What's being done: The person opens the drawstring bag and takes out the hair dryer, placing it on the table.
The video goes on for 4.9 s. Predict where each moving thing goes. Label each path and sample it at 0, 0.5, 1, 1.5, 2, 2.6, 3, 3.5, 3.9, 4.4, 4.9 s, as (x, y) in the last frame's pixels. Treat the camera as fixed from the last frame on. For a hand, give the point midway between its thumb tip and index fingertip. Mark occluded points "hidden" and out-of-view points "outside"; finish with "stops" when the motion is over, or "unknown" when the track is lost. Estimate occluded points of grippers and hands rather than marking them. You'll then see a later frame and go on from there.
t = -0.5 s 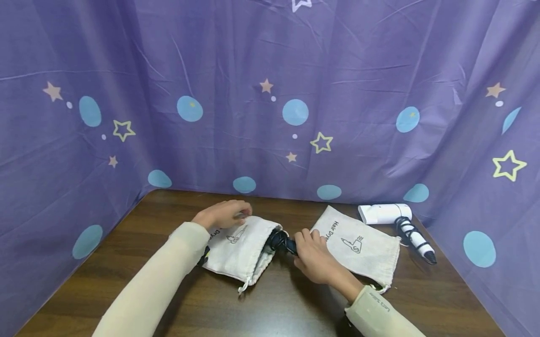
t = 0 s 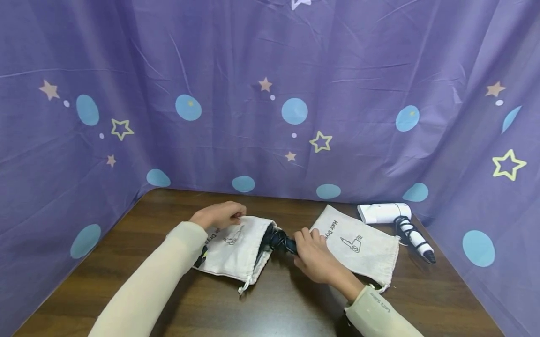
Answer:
white drawstring bag: (236, 247) (228, 247) (223, 249) (222, 249) (222, 249) (220, 245) (218, 245) (215, 243) stops
dark blue hair dryer: (273, 239) (273, 238) (273, 238) (273, 239) (274, 238) (274, 239) (273, 239) (271, 244) (269, 245) (276, 250) (282, 233)
left hand: (233, 222) (226, 222) (226, 222) (232, 231) (227, 268) (222, 274) (216, 273) (219, 276) (214, 273) (206, 271) (202, 275)
right hand: (288, 250) (290, 250) (292, 251) (293, 252) (292, 251) (292, 252) (294, 252) (295, 253) (297, 254) (306, 255) (312, 243)

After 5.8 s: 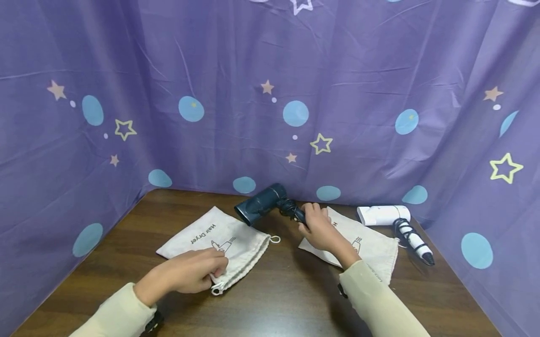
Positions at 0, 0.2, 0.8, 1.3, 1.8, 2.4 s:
dark blue hair dryer: (272, 200) (268, 200) (263, 204) stops
right hand: (295, 218) (289, 217) (281, 220) (276, 224) stops

